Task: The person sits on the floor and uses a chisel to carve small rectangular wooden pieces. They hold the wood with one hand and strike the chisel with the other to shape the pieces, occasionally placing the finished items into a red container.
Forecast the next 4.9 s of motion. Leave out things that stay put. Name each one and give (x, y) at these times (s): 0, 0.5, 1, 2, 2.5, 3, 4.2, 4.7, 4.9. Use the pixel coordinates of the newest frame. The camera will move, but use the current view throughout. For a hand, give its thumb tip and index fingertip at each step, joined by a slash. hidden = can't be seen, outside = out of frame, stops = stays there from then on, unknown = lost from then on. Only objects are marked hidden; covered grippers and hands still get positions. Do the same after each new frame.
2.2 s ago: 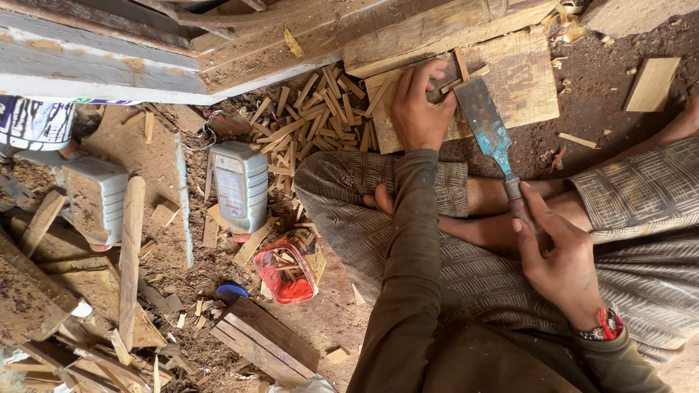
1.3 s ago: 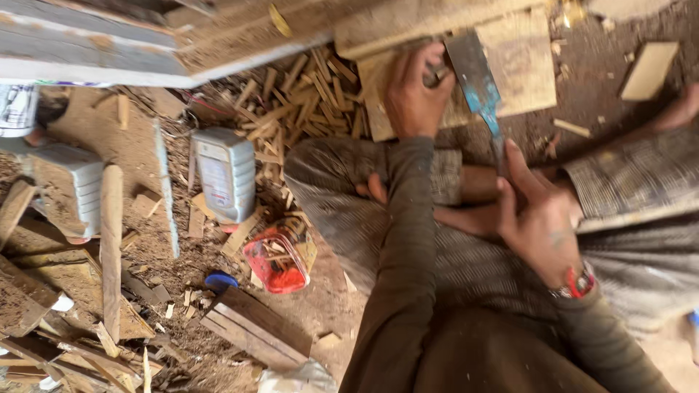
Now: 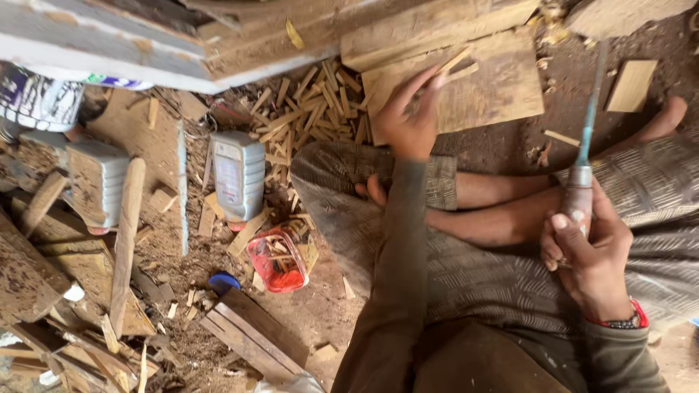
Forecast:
wide chisel with blue-painted blade and wooden handle: (585, 144) (660, 93) (592, 109) (557, 110) (531, 116) (517, 134) (479, 141) (471, 136) (473, 134)
small rectangular wooden peg: (454, 60) (499, 182) (479, 188) (437, 61) (435, 55) stops
thin pale wooden strip: (461, 73) (461, 73) (461, 73) (461, 73) (461, 73) (434, 76) (437, 62) stops
left hand: (436, 85)/(428, 69) (466, 178)/(461, 156) (475, 193)/(454, 151) (429, 65)/(421, 56) (427, 95)/(417, 68) (425, 84)/(421, 70) (434, 79)/(423, 60) (432, 81)/(416, 57) (434, 79)/(417, 54)
right hand: (558, 214)/(575, 163) (535, 183)/(631, 128) (488, 200)/(571, 148) (502, 182)/(546, 132) (502, 179)/(529, 133) (502, 199)/(521, 154) (491, 192)/(499, 156) (483, 182)/(489, 147) (484, 180)/(491, 145)

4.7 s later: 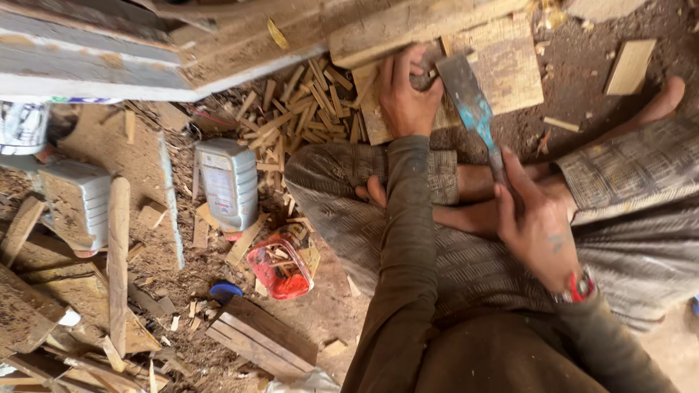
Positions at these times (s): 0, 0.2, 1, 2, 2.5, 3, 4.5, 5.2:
wide chisel with blue-painted blade and wooden handle: (486, 135) (489, 133) (488, 133) (475, 113) (520, 131) (509, 135) (486, 139) (483, 137)
left hand: (436, 73)/(421, 49) (439, 71)/(421, 46) (437, 71)/(417, 46) (437, 73)/(418, 49) (449, 64)/(439, 42) (451, 66)/(440, 51) (437, 69)/(422, 49) (441, 76)/(421, 39)
right hand: (500, 184)/(506, 148) (501, 182)/(509, 145) (498, 179)/(505, 143) (484, 164)/(494, 128) (540, 186)/(521, 149) (528, 189)/(518, 151) (498, 195)/(507, 155) (495, 195)/(502, 156)

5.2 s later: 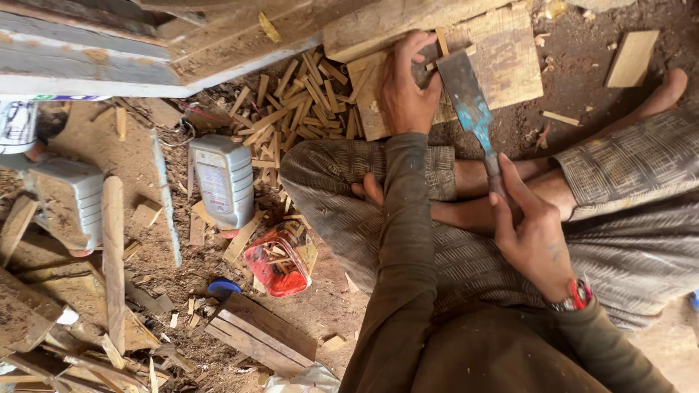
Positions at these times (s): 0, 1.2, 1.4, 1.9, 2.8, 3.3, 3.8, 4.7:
wide chisel with blue-painted blade and wooden handle: (484, 138) (484, 132) (484, 129) (469, 121) (476, 131) (473, 122) (470, 118) (490, 116)
left hand: (441, 73)/(421, 36) (439, 66)/(419, 44) (442, 68)/(421, 46) (428, 58)/(406, 40) (429, 69)/(410, 54) (437, 61)/(410, 44) (438, 69)/(414, 56) (446, 59)/(414, 45)
right hand: (496, 197)/(503, 157) (492, 183)/(499, 144) (493, 177)/(499, 138) (483, 172)/(489, 133) (487, 180)/(494, 139) (488, 181)/(496, 141) (484, 170)/(489, 129) (506, 170)/(510, 132)

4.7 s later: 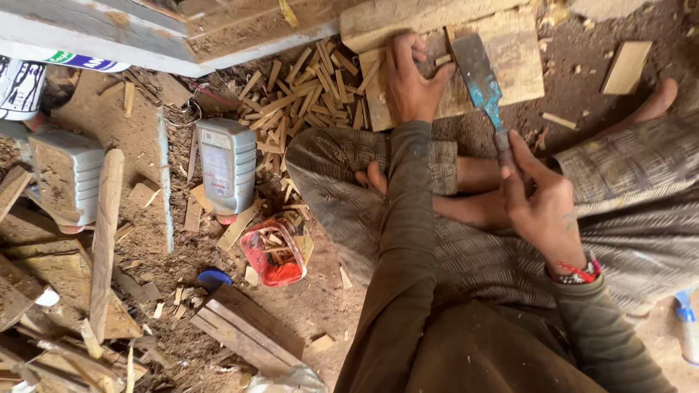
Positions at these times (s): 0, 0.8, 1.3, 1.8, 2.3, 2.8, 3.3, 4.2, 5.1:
wide chisel with blue-painted blade and wooden handle: (495, 117) (487, 120) (491, 113) (485, 109) (477, 104) (478, 113) (554, 133) (539, 117) (499, 128)
thin pale wooden strip: (447, 59) (445, 58) (444, 57) (442, 66) (440, 57) (446, 62) (459, 52) (455, 49) (455, 46)
left hand: (451, 63)/(422, 47) (445, 64)/(418, 47) (448, 61)/(418, 47) (448, 66)/(417, 53) (444, 59)/(414, 44) (445, 62)/(422, 49) (451, 66)/(444, 31) (459, 66)/(435, 38) (449, 57)/(434, 26)
right hand: (508, 170)/(514, 133) (497, 168)/(504, 129) (503, 168)/(507, 128) (501, 165)/(506, 126) (482, 156)/(494, 115) (473, 166)/(489, 126) (547, 195)/(565, 154) (546, 186)/(557, 144) (510, 188)/(517, 150)

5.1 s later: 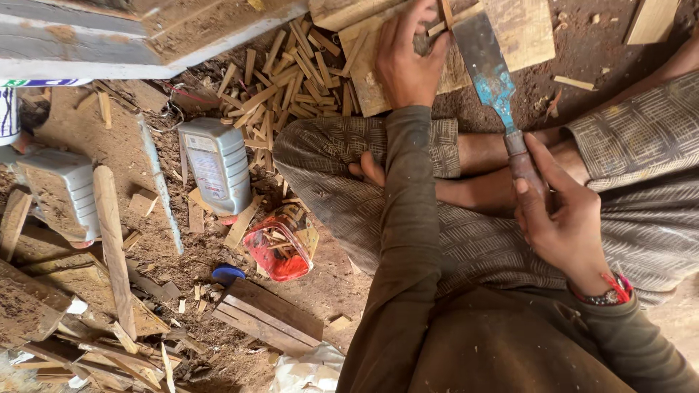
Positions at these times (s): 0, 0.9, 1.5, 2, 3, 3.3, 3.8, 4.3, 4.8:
wide chisel with blue-painted blade and wooden handle: (506, 116) (497, 115) (491, 117) (493, 111) (494, 122) (495, 117) (495, 115) (478, 111) (480, 108)
left hand: (448, 31)/outside (444, 30)/(430, 4) (441, 40)/(431, 11) (435, 28)/(432, 0) (451, 40)/(443, 0) (444, 40)/outside (449, 36)/(435, 2) (430, 30)/(406, 11) (432, 40)/(408, 31)
right hand: (519, 183)/(527, 139) (511, 179)/(521, 139) (506, 182)/(513, 142) (509, 181)/(517, 141) (510, 183)/(514, 144) (511, 178)/(513, 135) (505, 172)/(512, 133) (493, 165)/(498, 127) (492, 160)/(498, 124)

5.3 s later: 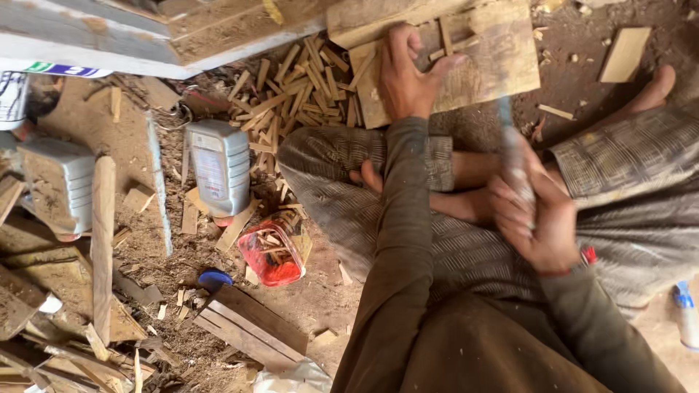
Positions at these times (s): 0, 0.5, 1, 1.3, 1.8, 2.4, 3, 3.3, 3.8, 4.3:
wide chisel with blue-painted blade and wooden handle: (507, 118) (519, 117) (521, 115) (520, 114) (509, 116) (491, 122) (481, 118) (478, 118) stops
thin pale wooden strip: (453, 47) (449, 46) (447, 45) (446, 47) (444, 49) (438, 51) (431, 55) (428, 58) (431, 57) hidden
left hand: (444, 54)/(415, 42) (445, 58)/(434, 40) (433, 54)/(425, 50) (438, 58)/(426, 48) (449, 56)/(429, 50) (440, 56)/(427, 44) (431, 54)/(424, 50) stops
right hand: (524, 167)/(507, 133) (533, 174)/(533, 134) (537, 174)/(535, 133) (536, 172)/(534, 132) (526, 173)/(524, 136) (505, 176)/(512, 139) (496, 173)/(502, 138) (492, 171)/(498, 138) (491, 170)/(498, 136) (487, 162)/(495, 128)

